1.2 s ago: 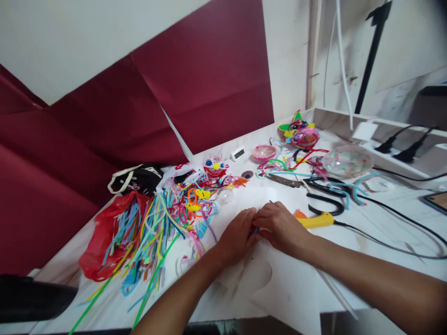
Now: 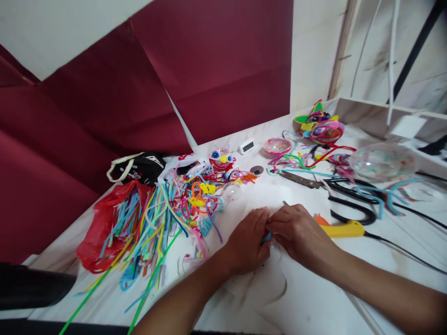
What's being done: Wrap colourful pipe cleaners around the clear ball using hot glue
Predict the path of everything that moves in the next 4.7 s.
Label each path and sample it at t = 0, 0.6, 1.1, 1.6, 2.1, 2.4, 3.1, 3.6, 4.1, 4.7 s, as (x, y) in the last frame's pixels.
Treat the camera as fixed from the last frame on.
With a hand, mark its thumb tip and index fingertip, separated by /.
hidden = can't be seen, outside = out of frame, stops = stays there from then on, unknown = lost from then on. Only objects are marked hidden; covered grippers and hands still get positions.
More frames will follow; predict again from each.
right hand: (273, 231)/(272, 241) (280, 228)/(267, 225) (284, 219)/(274, 218) (274, 236)/(271, 232) (273, 236)/(269, 235) stops

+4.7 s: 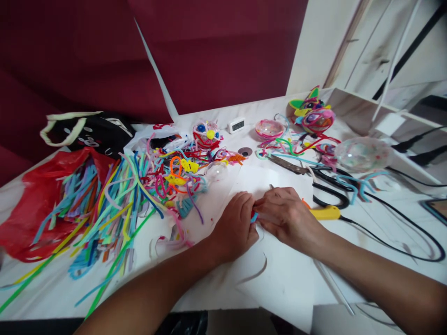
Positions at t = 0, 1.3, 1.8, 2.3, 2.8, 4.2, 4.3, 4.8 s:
clear ball wrapped in red, blue and pink pipe cleaners: (254, 217) (254, 214) (251, 212) (235, 197) (238, 197) (242, 200) stops
yellow hot glue gun: (318, 213) (291, 213) (291, 210) (296, 210) (295, 217) (294, 208) (294, 208) (299, 217)
left hand: (251, 225)/(259, 198) (253, 227)/(259, 201) (251, 226)/(258, 202) (240, 204)/(239, 184) (243, 207)/(242, 184) (246, 212)/(246, 187) (245, 212)/(246, 187) (246, 214)/(248, 191)
right hand: (259, 218)/(255, 219) (315, 221)/(290, 204) (301, 217)/(293, 209) (297, 220)/(288, 217) (295, 227)/(283, 224) (298, 224)/(283, 221) (298, 224)/(283, 221) (303, 227)/(284, 220)

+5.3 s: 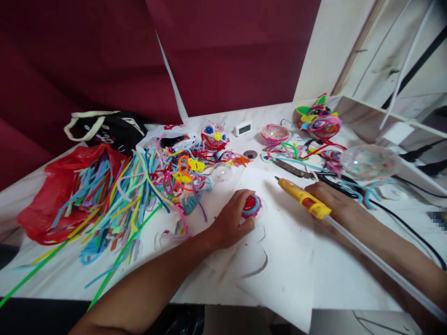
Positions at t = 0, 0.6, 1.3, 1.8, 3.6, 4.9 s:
yellow hot glue gun: (305, 199) (295, 212) (324, 212) stops
pink pipe cleaner: (183, 220) (183, 220) (183, 220) (183, 220) (185, 234) (153, 132)
left hand: (252, 219)/(257, 195) (254, 222)/(260, 197) (255, 223)/(259, 192) (258, 224)/(260, 193) (183, 217)/(187, 218) (156, 146)/(153, 140)
right hand: (310, 211)/(301, 203) (284, 222)/(275, 206) (261, 216)/(259, 211) (263, 215)/(257, 211) stops

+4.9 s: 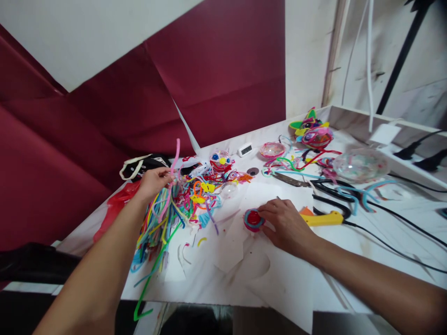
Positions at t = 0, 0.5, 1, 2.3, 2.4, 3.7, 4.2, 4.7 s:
pink pipe cleaner: (175, 167) (202, 190) (251, 204) (252, 209) (252, 209) hidden hidden hidden
red pipe cleaner: hidden hidden hidden hidden hidden hidden (196, 151) (212, 180)
left hand: (177, 177)/(175, 173) (208, 188)/(207, 189) (255, 215)/(253, 206) (260, 232)/(254, 210) (259, 231)/(253, 210) unknown

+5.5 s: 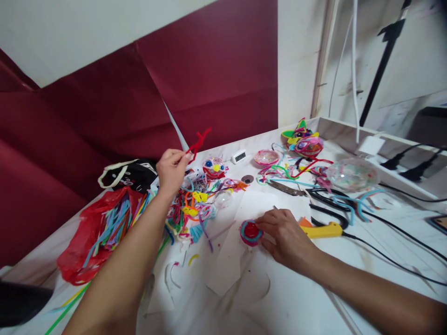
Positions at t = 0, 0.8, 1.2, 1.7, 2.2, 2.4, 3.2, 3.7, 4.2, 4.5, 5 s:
red pipe cleaner: (198, 143) (237, 201) (235, 209) (266, 250) (269, 257) (269, 256) (268, 258) (269, 261) (269, 262) (269, 262) (266, 258)
left hand: (188, 153)/(189, 155) (237, 208)/(241, 213) (235, 215)/(234, 218) (253, 241)/(247, 216) (251, 247)/(251, 222) (252, 247)/(250, 222) (254, 246)/(251, 222) (257, 244)/(251, 222) (256, 245)/(250, 221) (256, 245)/(250, 221) (254, 241)/(246, 216)

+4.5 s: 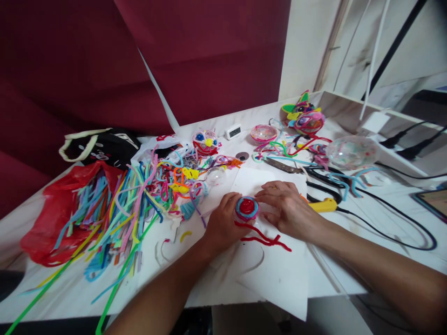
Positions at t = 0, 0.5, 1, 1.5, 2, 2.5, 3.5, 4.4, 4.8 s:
red pipe cleaner: (263, 236) (260, 233) (251, 203) (233, 191) (248, 186) (252, 175) (261, 222) stops
left hand: (250, 221)/(245, 198) (248, 217)/(241, 192) (233, 205)/(235, 192) (224, 197)/(223, 201) (228, 197)/(226, 203) (224, 195)/(228, 199) (252, 228)/(260, 232) (248, 228)/(252, 223) (253, 231)/(255, 230)
right hand: (263, 212)/(252, 204) (260, 209)/(254, 206) (264, 210)/(261, 218) (274, 188)/(272, 190) (289, 168)/(289, 175) (285, 172)/(284, 179) (262, 215)/(273, 229) (259, 229)/(266, 232) (254, 235)/(259, 232)

